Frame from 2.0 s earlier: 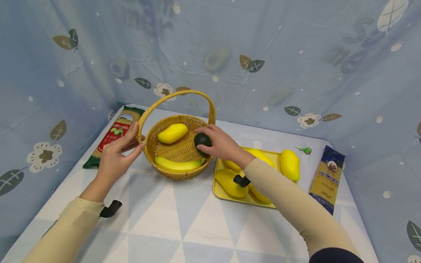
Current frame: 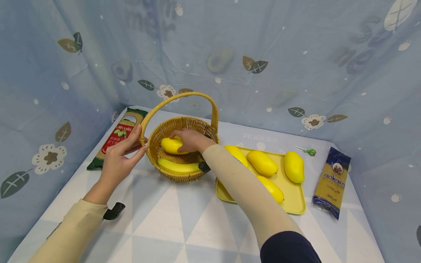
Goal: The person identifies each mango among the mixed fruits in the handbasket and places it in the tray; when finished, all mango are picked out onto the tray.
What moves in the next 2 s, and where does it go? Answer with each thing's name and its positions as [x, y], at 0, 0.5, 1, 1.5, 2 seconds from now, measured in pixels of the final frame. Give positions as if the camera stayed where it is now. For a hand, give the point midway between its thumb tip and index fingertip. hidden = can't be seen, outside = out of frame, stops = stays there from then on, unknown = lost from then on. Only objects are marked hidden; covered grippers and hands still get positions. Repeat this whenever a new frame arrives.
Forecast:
yellow mango: [172, 145] [177, 144] [200, 148] [243, 160] [285, 173]
right hand: [171, 145] [176, 144] [198, 149] [241, 159] [284, 175]

